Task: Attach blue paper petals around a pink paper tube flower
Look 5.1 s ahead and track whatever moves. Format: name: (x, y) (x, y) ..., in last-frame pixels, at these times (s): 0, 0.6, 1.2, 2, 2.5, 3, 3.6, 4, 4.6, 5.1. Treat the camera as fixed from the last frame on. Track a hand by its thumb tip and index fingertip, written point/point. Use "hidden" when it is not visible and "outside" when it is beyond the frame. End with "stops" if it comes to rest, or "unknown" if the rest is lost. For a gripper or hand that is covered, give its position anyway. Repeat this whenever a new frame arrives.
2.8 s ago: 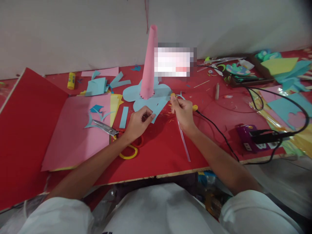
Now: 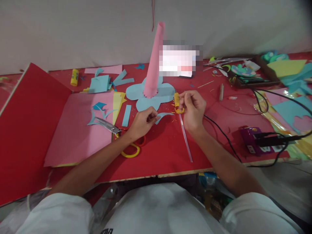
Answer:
light blue paper strip: (164, 115) (149, 106) (149, 103) stops
light blue paper strip: (127, 116) (127, 116) (127, 117) (150, 125) (157, 113) (160, 114) (164, 117) stops
left hand: (160, 116)/(155, 119) (150, 110)/(146, 99) (131, 108)/(127, 107) (157, 118)/(155, 111) (159, 116)/(154, 114) (140, 100)/(138, 101) (132, 98)/(117, 84) (162, 124)/(161, 112) (157, 119)/(158, 122) (156, 116)/(155, 119)
right hand: (187, 93)/(180, 99) (164, 108)/(168, 119) (159, 114)/(163, 120) (153, 121)/(152, 112) (159, 111)/(165, 115) (167, 102)/(169, 108) (164, 105)/(168, 110) (166, 106)/(167, 109) (168, 104)/(170, 108) (189, 111)/(182, 101)

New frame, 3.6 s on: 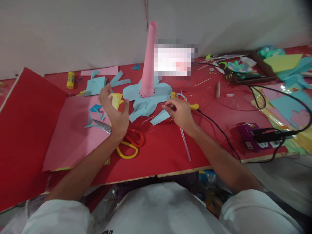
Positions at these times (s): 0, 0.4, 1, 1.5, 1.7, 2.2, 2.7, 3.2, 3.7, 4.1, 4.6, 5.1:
yellow hot glue gun: (179, 99) (179, 99) (179, 99) (179, 104) (179, 103) (185, 99) (185, 109) (185, 110) (186, 111) (186, 111) (187, 106) (181, 105)
light blue paper strip: (160, 117) (160, 115) (162, 113) (161, 115) (161, 110) (159, 114) stops
left hand: (127, 99)/(113, 85) (159, 124)/(158, 112) (155, 119)/(155, 122) (153, 116)/(153, 120) (152, 114)/(150, 117) stops
right hand: (161, 105)/(166, 110) (162, 106)/(164, 109) (164, 104)/(167, 107) (186, 110)/(180, 100) (185, 107)/(182, 99) (180, 104)/(181, 102) (181, 114)/(181, 113) (181, 117)/(181, 114) (181, 118)/(183, 116) (182, 118)/(183, 116) (182, 113)/(184, 110) (184, 109)/(183, 98)

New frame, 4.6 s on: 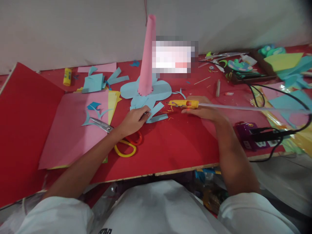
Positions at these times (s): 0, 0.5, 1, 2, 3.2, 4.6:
yellow hot glue gun: (185, 104) (180, 103) stops
light blue paper strip: (157, 114) (157, 114) (154, 111) (164, 110) (159, 111) (161, 114)
left hand: (150, 113)/(147, 117) (150, 114)/(148, 117) (146, 109)/(144, 113) (157, 118)/(156, 115) (156, 116)/(151, 119) (155, 118)/(153, 120)
right hand: (180, 111)/(183, 109) (183, 107)/(182, 97) (162, 132)/(159, 135) (158, 112)/(157, 119) (159, 112)/(160, 117) (182, 98)/(181, 105)

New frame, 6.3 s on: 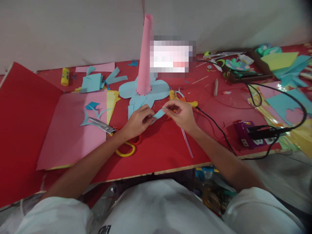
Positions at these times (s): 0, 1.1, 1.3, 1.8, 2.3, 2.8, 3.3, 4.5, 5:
right hand: (161, 109)/(163, 109) (157, 114)/(161, 112) (164, 106)/(164, 110) (175, 98)/(175, 104) (159, 110)/(166, 118) (159, 110)/(162, 116) (161, 108)/(163, 113) (164, 106)/(166, 114) (167, 103)/(166, 111)

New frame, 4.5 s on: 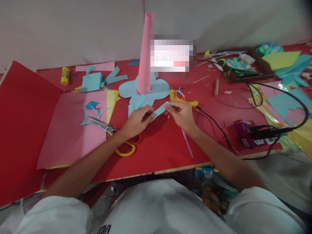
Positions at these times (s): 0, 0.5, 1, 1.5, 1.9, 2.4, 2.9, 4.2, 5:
light blue paper strip: (160, 110) (160, 108) (158, 107) (135, 97) stops
light blue paper strip: (132, 109) (132, 109) (132, 109) (132, 109) (132, 109) (122, 119) (115, 100) (144, 117) (146, 115)
left hand: (155, 115)/(152, 117) (154, 114)/(151, 116) (150, 110)/(149, 112) (131, 100)/(132, 98) (130, 107)/(119, 111) (130, 113)/(125, 111) (116, 93)/(114, 92) (142, 105)/(143, 107) (143, 114)/(143, 110)
right hand: (164, 106)/(167, 114) (168, 102)/(166, 110) (166, 102)/(166, 106) (173, 99)/(170, 102) (167, 103)/(167, 105) (164, 105)/(170, 109) (168, 103)/(165, 106) (178, 101)/(171, 98) (179, 101)/(180, 96)

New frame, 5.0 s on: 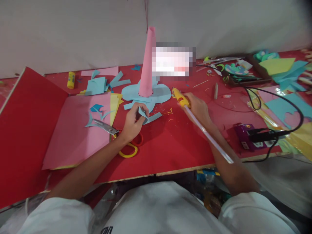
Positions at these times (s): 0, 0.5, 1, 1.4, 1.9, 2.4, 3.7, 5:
yellow hot glue gun: (181, 99) (178, 108) (176, 113) (176, 113) (176, 113) (178, 111) (179, 105) (181, 106)
light blue paper strip: (151, 118) (151, 118) (151, 118) (151, 118) (151, 118) (152, 119) (154, 117) (159, 112)
left hand: (145, 117)/(146, 113) (145, 117)/(146, 112) (144, 117)/(146, 113) (145, 117)/(146, 113) (144, 118)/(148, 112) (144, 118)/(150, 110) (151, 122)/(146, 118) (159, 118)/(152, 121)
right hand: (180, 104)/(181, 99) (173, 113)/(178, 111) (173, 118)/(183, 117) (173, 118)/(183, 117) (173, 118)/(182, 118) (175, 117)/(179, 117) (183, 101)/(182, 98) (158, 119)/(163, 125)

